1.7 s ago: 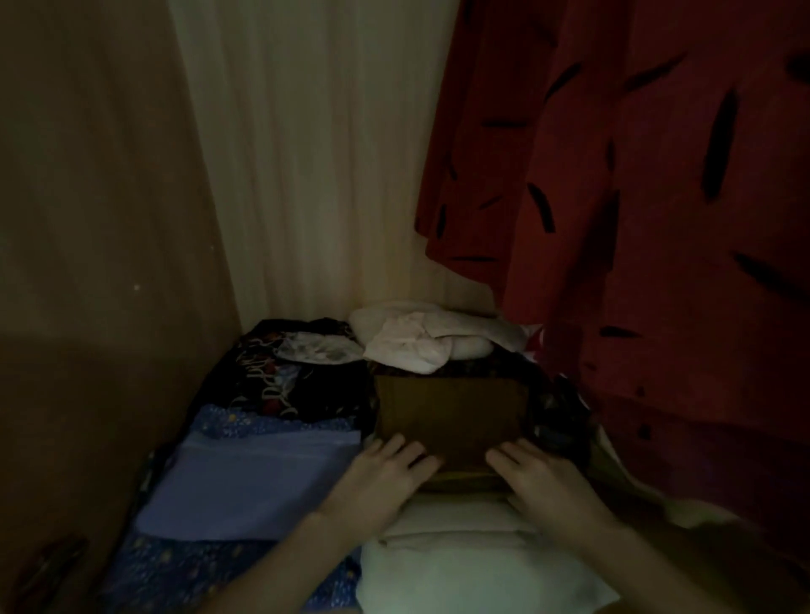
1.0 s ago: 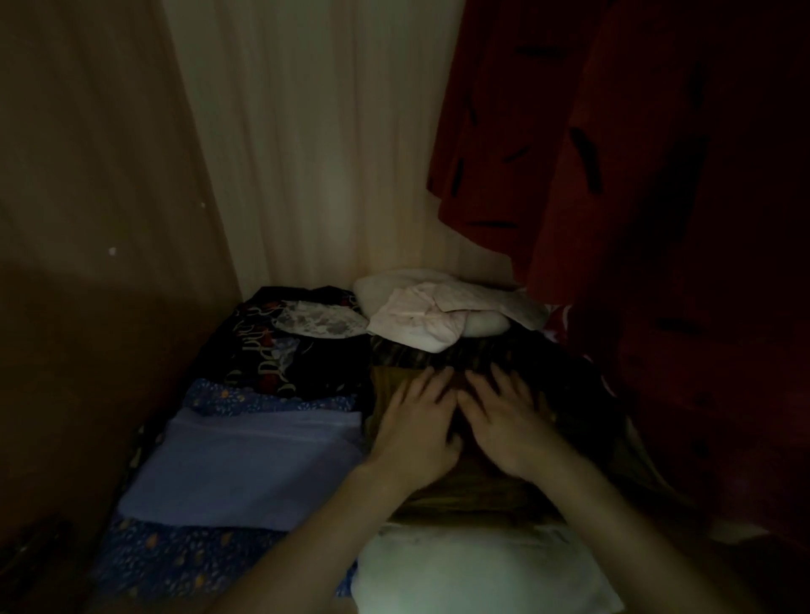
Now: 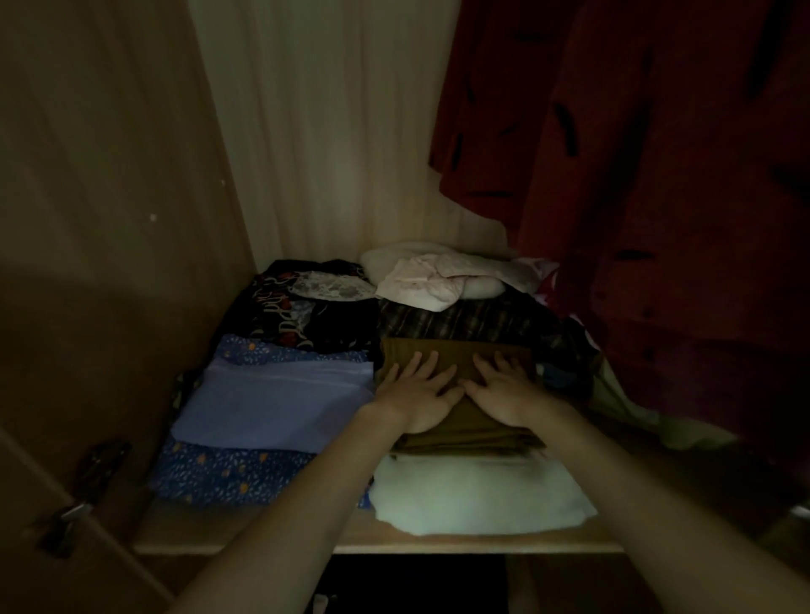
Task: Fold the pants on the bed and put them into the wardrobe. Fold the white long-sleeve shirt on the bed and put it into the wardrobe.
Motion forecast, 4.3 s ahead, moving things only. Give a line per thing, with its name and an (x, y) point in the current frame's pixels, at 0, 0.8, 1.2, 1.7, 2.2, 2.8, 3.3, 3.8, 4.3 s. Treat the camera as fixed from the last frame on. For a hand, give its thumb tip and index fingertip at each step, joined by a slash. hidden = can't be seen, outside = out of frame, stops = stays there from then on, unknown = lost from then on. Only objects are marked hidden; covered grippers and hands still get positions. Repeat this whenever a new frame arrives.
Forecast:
left hand: (462, 388)/(455, 364) (512, 588)/(514, 493) outside unknown
right hand: (460, 378)/(475, 352) (559, 600)/(588, 513) outside unknown

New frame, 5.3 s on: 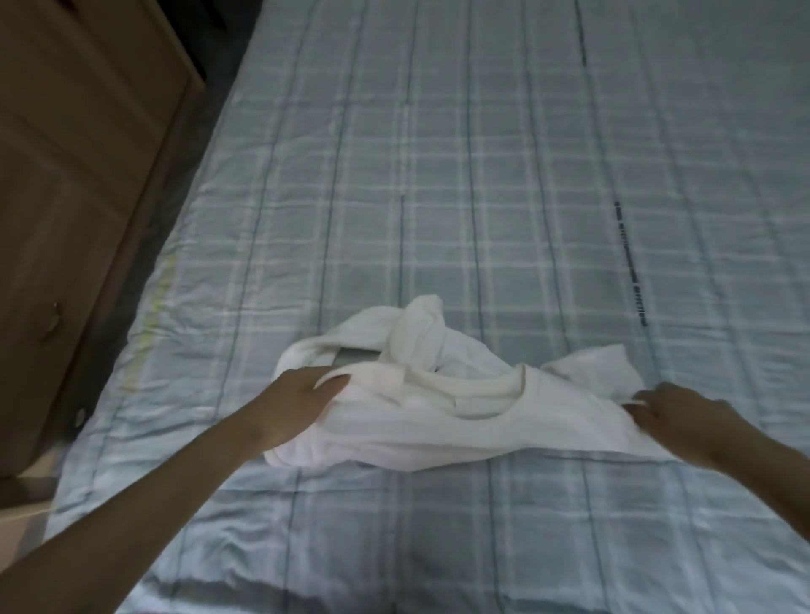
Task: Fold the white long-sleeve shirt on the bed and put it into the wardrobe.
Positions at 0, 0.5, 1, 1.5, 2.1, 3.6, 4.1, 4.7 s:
white long-sleeve shirt with mandala print: (443, 399) (460, 405) (649, 161) (720, 32) outside (502, 437) (520, 427) (505, 436)
left hand: (345, 372)/(354, 376) (244, 381)/(247, 375) outside outside outside (295, 607)/(308, 568) (432, 602)/(429, 589) outside/(431, 608)
right hand: (626, 400)/(626, 410) (700, 415)/(698, 389) outside outside outside outside/(682, 595) (627, 580)/(623, 558) outside

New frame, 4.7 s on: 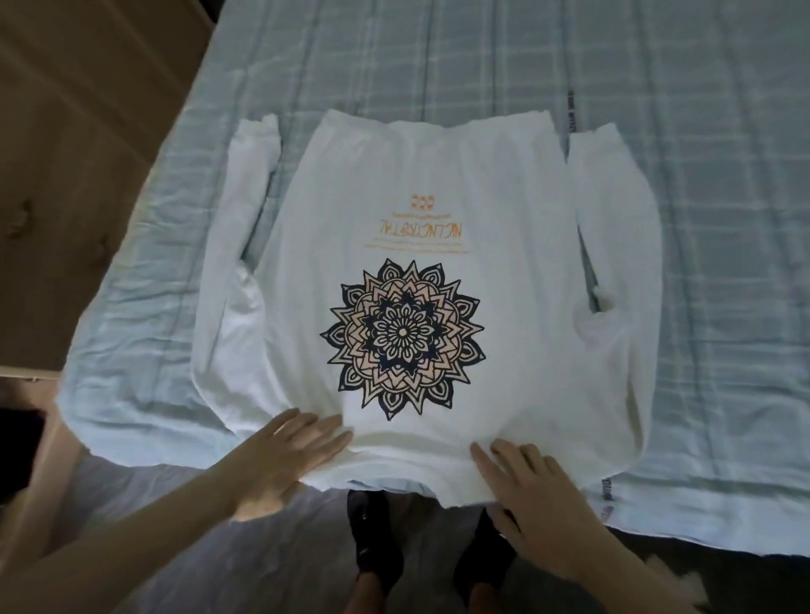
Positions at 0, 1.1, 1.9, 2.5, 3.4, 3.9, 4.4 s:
white long-sleeve shirt with mandala print: (420, 304) (408, 305) (406, 304) (430, 306) (400, 314) (382, 318) (375, 320)
left hand: (298, 492)/(341, 433) (566, 332)/(560, 288) (596, 338)/(592, 294) (641, 487)/(654, 486) (276, 348)/(286, 330) (252, 354)/(247, 354) (221, 331)/(205, 313)
right hand: (493, 508)/(479, 457) (703, 230)/(702, 226) outside outside (465, 423)/(471, 376) (419, 413)/(435, 373) (305, 393)/(314, 348)

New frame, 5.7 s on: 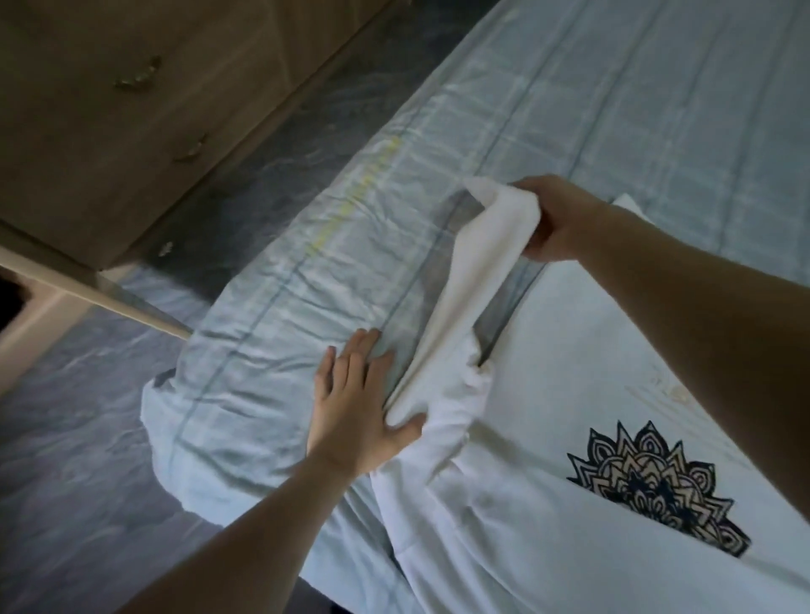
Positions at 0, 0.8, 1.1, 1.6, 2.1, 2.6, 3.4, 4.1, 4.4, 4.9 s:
white long-sleeve shirt with mandala print: (620, 462) (752, 592) (718, 572) (716, 573) (706, 565) (694, 543) (700, 548) (722, 505) (704, 489) (713, 584)
left hand: (418, 419)/(387, 358) (404, 497)/(466, 463) (352, 572)/(471, 500) (441, 610)/(461, 581) (480, 575)/(515, 557) (561, 452)/(549, 446) (409, 612)/(461, 566) (425, 531)/(484, 531) (438, 525)/(484, 495) (441, 579)/(446, 602)
right hand: (506, 191)/(505, 197) outside outside outside outside outside outside outside outside outside

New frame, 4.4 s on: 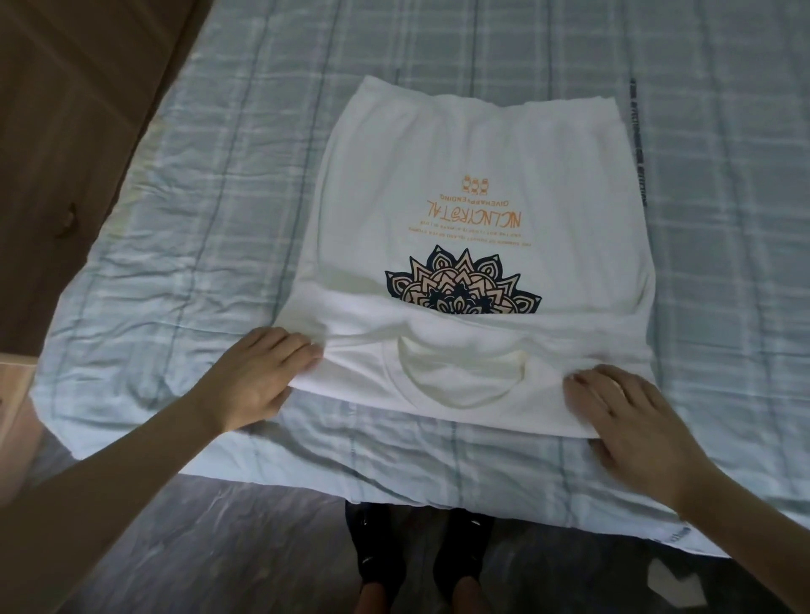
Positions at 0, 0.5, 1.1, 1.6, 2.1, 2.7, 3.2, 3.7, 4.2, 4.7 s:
white long-sleeve shirt with mandala print: (471, 272) (462, 330) (472, 290) (476, 286) (473, 284) (481, 316) (477, 314) stops
left hand: (280, 391)/(309, 355) (259, 414)/(268, 428) (327, 267)/(341, 249) (360, 368)/(371, 305) (311, 350)/(333, 337) (328, 249)/(330, 262) (370, 269)/(377, 243) (371, 261)/(379, 234) (301, 301)/(278, 305) (336, 296)/(315, 302)
right hand: (608, 448)/(580, 387) (649, 452)/(621, 463) (615, 298)/(609, 273) (589, 358)/(596, 319) (633, 413)/(612, 392) (652, 285)/(634, 291) (571, 299)/(568, 267) (569, 289)/(568, 250) (450, 310)/(456, 272) (449, 311)/(457, 271)

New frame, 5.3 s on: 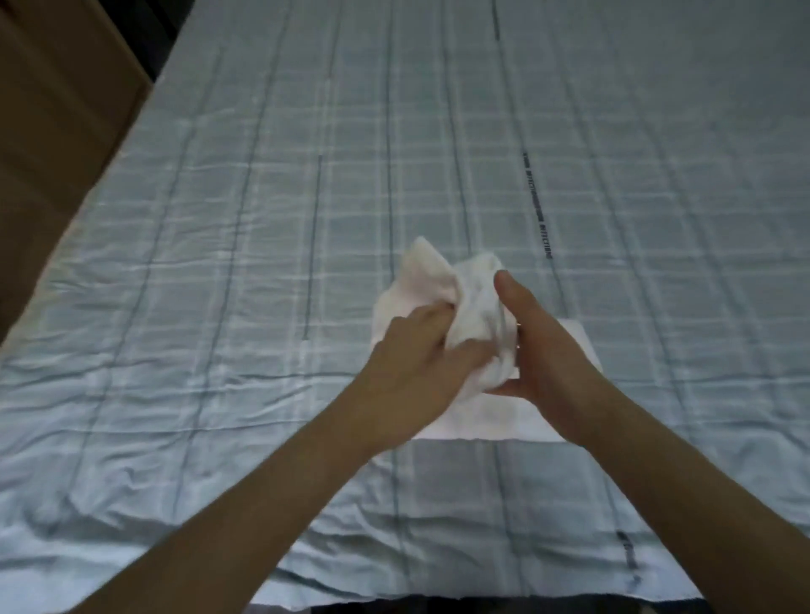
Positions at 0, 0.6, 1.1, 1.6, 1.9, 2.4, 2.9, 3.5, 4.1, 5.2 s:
white long-sleeve shirt with mandala print: (475, 348) (514, 370) (504, 370) (504, 374) (504, 374) (508, 370) (507, 370) (522, 352) hidden hidden
left hand: (501, 340)/(500, 334) (467, 374)/(474, 334) (432, 356)/(429, 321) (458, 402)/(444, 355) (400, 360)/(416, 346) (407, 349)/(410, 345) (439, 465)/(467, 399) (447, 345)/(502, 304) unknown
right hand: (490, 279)/(449, 302) (587, 365)/(574, 348) (592, 368)/(572, 323) (529, 358)/(522, 317) (532, 359)/(527, 317) (543, 449)/(518, 379) (574, 430)/(554, 371) (634, 371)/(610, 297) unknown

